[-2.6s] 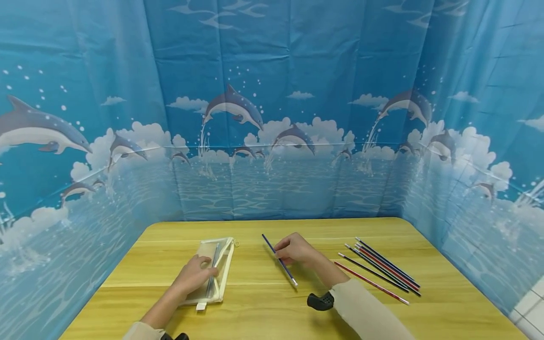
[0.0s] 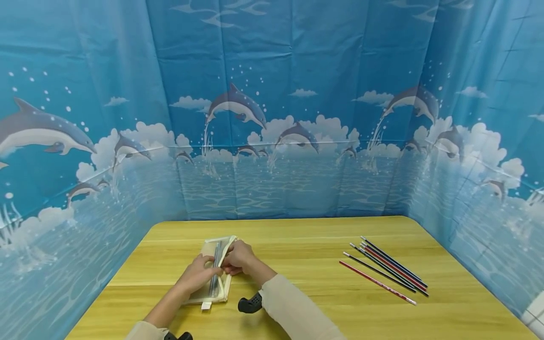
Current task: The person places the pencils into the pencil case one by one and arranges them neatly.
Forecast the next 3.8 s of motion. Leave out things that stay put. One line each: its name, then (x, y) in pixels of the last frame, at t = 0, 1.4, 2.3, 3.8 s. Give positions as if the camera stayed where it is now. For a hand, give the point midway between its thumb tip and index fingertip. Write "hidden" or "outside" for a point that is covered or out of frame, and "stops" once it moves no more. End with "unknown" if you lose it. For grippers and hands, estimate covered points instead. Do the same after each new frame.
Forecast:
right hand: (229, 261) (248, 249) (269, 239) (318, 239)

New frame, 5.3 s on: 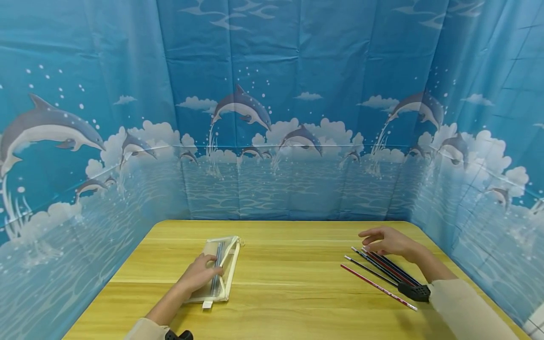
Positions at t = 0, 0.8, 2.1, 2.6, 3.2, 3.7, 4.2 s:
dark blue pencil: (396, 266) (396, 266) (393, 260) (391, 247) (372, 244) (353, 245) (335, 247)
right hand: (371, 242) (392, 251) (393, 252) (390, 242) (372, 239) (355, 239) (337, 240)

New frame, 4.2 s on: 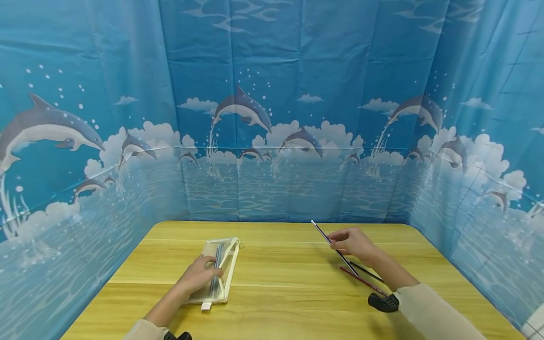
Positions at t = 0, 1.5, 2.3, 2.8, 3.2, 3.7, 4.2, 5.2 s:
dark blue pencil: (335, 248) (287, 258) (261, 266) (252, 269) (243, 270) (234, 272) (227, 277) hidden
right hand: (337, 242) (291, 250) (266, 258) (257, 261) (248, 261) (240, 259) (235, 260) (242, 252)

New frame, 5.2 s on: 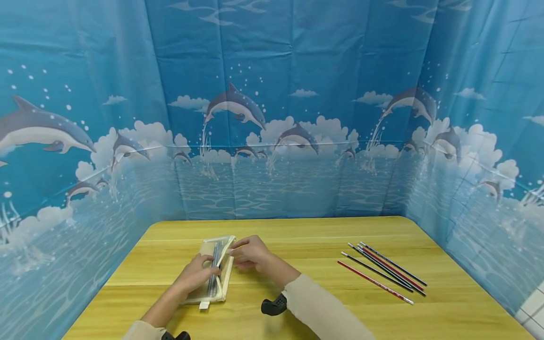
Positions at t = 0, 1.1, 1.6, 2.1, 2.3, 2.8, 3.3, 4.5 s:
right hand: (239, 250) (269, 236) (288, 232) (304, 230) (309, 229) (328, 228) (358, 229) (389, 249)

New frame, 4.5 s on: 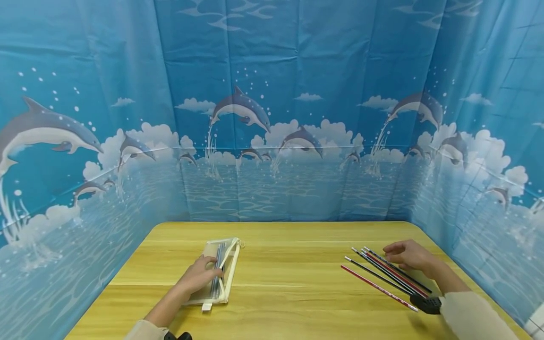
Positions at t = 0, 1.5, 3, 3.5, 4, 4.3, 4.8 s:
dark striped pencil: (398, 269) (390, 257) (335, 249) (320, 251) (306, 255) (299, 258) (284, 266)
right hand: (394, 254) (386, 253) (333, 239) (320, 241) (307, 245) (300, 248) (286, 255)

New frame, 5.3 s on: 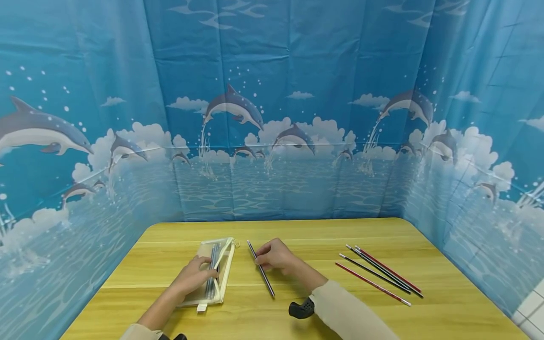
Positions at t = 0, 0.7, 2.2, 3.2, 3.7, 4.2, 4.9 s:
dark striped pencil: (261, 269) (242, 272) hidden hidden hidden hidden hidden
right hand: (263, 259) (246, 261) (227, 260) (244, 250) (254, 245) (266, 240) (292, 232)

